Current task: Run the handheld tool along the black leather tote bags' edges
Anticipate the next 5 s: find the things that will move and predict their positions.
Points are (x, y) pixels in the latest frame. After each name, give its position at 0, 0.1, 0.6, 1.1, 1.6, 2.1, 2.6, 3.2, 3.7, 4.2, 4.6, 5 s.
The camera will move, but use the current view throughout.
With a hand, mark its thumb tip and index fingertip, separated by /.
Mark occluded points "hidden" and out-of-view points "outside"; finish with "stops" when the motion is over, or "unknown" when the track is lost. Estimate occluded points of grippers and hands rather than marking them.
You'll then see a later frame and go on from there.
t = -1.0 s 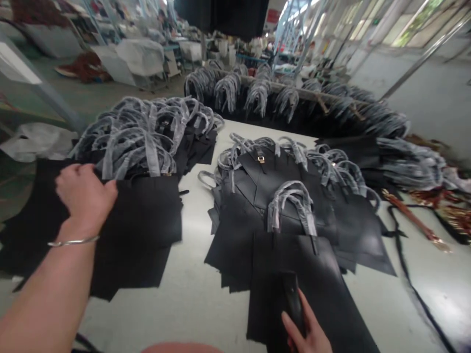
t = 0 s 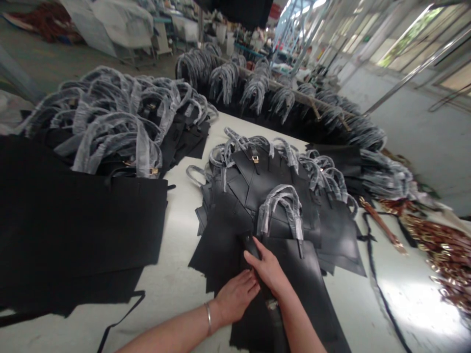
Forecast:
black handheld trimming tool with hose: (255, 256) (257, 263) (256, 270) (304, 292) (312, 302) (329, 307) (326, 298) (331, 304) (283, 286) (284, 304) (284, 306) (286, 316)
black leather tote panel with wrapped handle: (288, 292) (288, 292) (288, 292) (265, 315) (268, 317) (272, 321) (278, 318) (275, 317) (264, 321) (269, 326) (287, 335) (276, 317)
left hand: (253, 301)/(260, 289) (254, 300)/(261, 289) (255, 301)/(261, 293) (249, 303)/(258, 289) (256, 313)/(267, 302) (265, 315)/(271, 303) (275, 310)/(282, 294) (264, 258)/(271, 253) (275, 256)/(274, 256) (273, 250)/(273, 250) (281, 240)/(273, 240) (273, 229)/(272, 235)
right hand: (248, 255)/(252, 240) (249, 259)/(252, 243) (247, 267)/(250, 249) (298, 289)/(304, 273) (299, 285)/(301, 271) (322, 293)/(321, 281) (321, 278)/(316, 276) (326, 297)/(323, 282) (281, 291)/(285, 273) (282, 310)/(285, 288) (282, 318)/(287, 293) (284, 346)/(285, 299)

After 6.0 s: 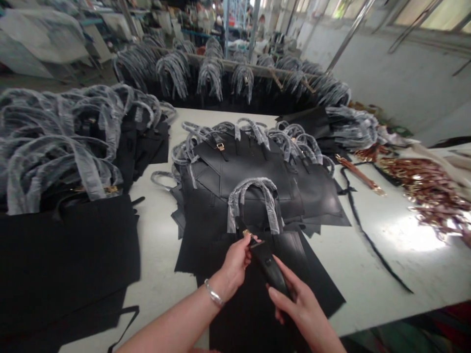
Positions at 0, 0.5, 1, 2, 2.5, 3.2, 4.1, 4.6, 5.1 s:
black handheld trimming tool with hose: (271, 271) (275, 278) (266, 285) (269, 292) (279, 287) (305, 262) (376, 348) outside outside
black leather tote panel with wrapped handle: (256, 294) (254, 297) (254, 298) (253, 298) (254, 297) (259, 295) (260, 293) (267, 303) outside
left hand: (250, 231)/(256, 238) (247, 262)/(241, 256) (248, 278)/(251, 263) (252, 282)/(257, 269) (252, 269)/(252, 263) (245, 261)/(243, 241) (262, 248)/(266, 238) (266, 246)/(268, 250) (315, 272)/(319, 287)
right hand: (269, 283)/(271, 254) (272, 297)/(279, 269) (266, 299)/(270, 271) (268, 298)/(270, 272) (278, 299)/(279, 271) (298, 258)/(301, 247) (370, 337)/(371, 322) (371, 345)/(374, 335) outside

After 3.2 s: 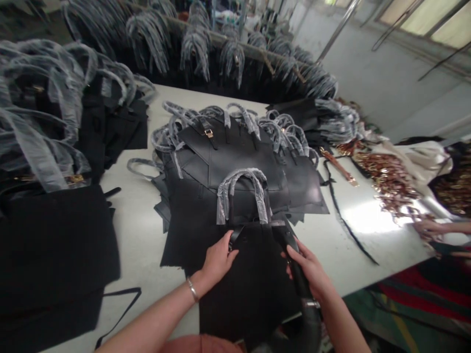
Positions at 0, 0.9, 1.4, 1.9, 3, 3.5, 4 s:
black handheld trimming tool with hose: (292, 249) (348, 317) (344, 321) (414, 352) (258, 261) (257, 254) (243, 277)
black leather tote panel with wrapped handle: (249, 282) (250, 280) (256, 288) (353, 341) (246, 287) (245, 285) (249, 281)
left hand: (235, 251)/(234, 232) (252, 237)/(255, 228) (256, 236)/(257, 239) (308, 261)/(310, 275) (240, 286)/(249, 278) (239, 292)/(249, 287) (241, 304)/(246, 303)
right hand: (287, 246)/(288, 236) (344, 309)/(344, 296) (344, 315)/(344, 305) (411, 346)/(419, 340) (257, 266)/(259, 249) (256, 260)/(259, 243) (240, 282)/(239, 262)

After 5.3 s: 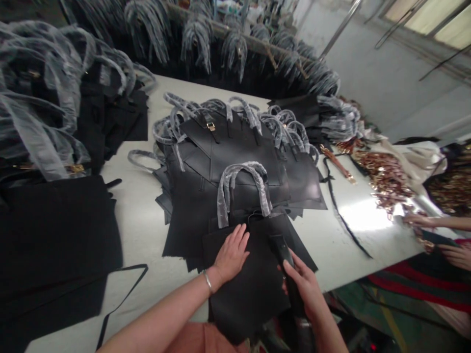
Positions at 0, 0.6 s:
right hand: (286, 259)/(287, 247) (277, 251)/(279, 239)

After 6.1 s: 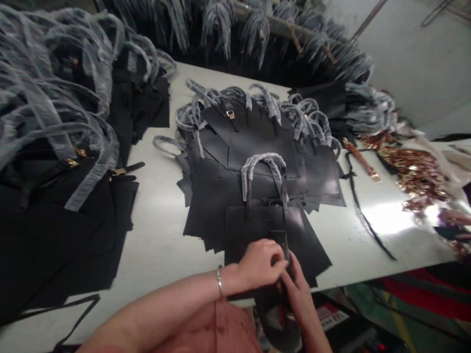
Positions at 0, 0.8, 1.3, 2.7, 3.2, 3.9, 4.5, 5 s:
black handheld trimming tool with hose: (283, 253) (306, 242) (319, 244) (239, 229) outside (329, 310) (334, 310) (341, 291)
black leather tote panel with wrapped handle: (265, 245) (269, 260) (270, 260) (273, 259) (267, 266) (263, 258) (266, 260) (273, 262)
left hand: (290, 269)/(287, 268) (263, 278)/(272, 255) (264, 278)/(272, 254) (264, 278)/(269, 255) (247, 227)/(244, 213) (238, 225)/(237, 224) (240, 226)/(239, 224) (247, 226)/(243, 228)
right hand: (286, 264)/(292, 250) (304, 235)/(301, 233) (315, 230)/(315, 236) (241, 235)/(244, 218) (426, 342)/(422, 339) (334, 304)/(326, 299) (342, 306)/(334, 300) (344, 299)/(342, 290)

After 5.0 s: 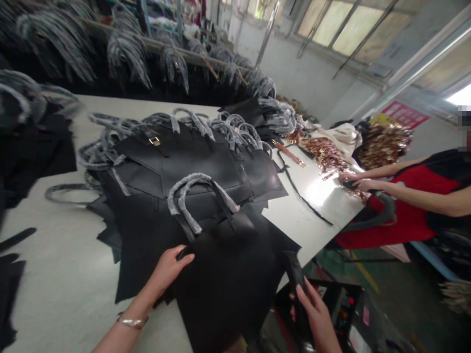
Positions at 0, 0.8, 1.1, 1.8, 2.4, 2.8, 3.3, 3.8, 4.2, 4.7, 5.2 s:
black handheld trimming tool with hose: (296, 277) (306, 280) (304, 282) (280, 282) (260, 268) (257, 261) (242, 273) (237, 269) (233, 276) (257, 258) (256, 278)
black leather tote panel with wrapped handle: (230, 282) (236, 285) (248, 294) (243, 295) (240, 300) (236, 298) (237, 296) (237, 300) stops
left hand: (195, 255)/(193, 259) (269, 237)/(268, 241) (240, 275)/(248, 268) (238, 279)/(248, 269) (232, 258)/(240, 248) (227, 243)/(233, 243) (228, 242)/(228, 238) (226, 241)/(228, 238) (226, 242)/(228, 238) (227, 242)/(229, 240) (218, 250)/(223, 250)
right hand: (296, 285)/(299, 274) (306, 290)/(310, 279) (304, 289)/(305, 276) (278, 274)/(275, 267) (262, 272)/(260, 261) (257, 260)/(253, 251) (247, 279)/(243, 267) (237, 275)/(235, 260) (235, 283)/(234, 267) (255, 260)/(258, 249) (260, 294)/(259, 276)

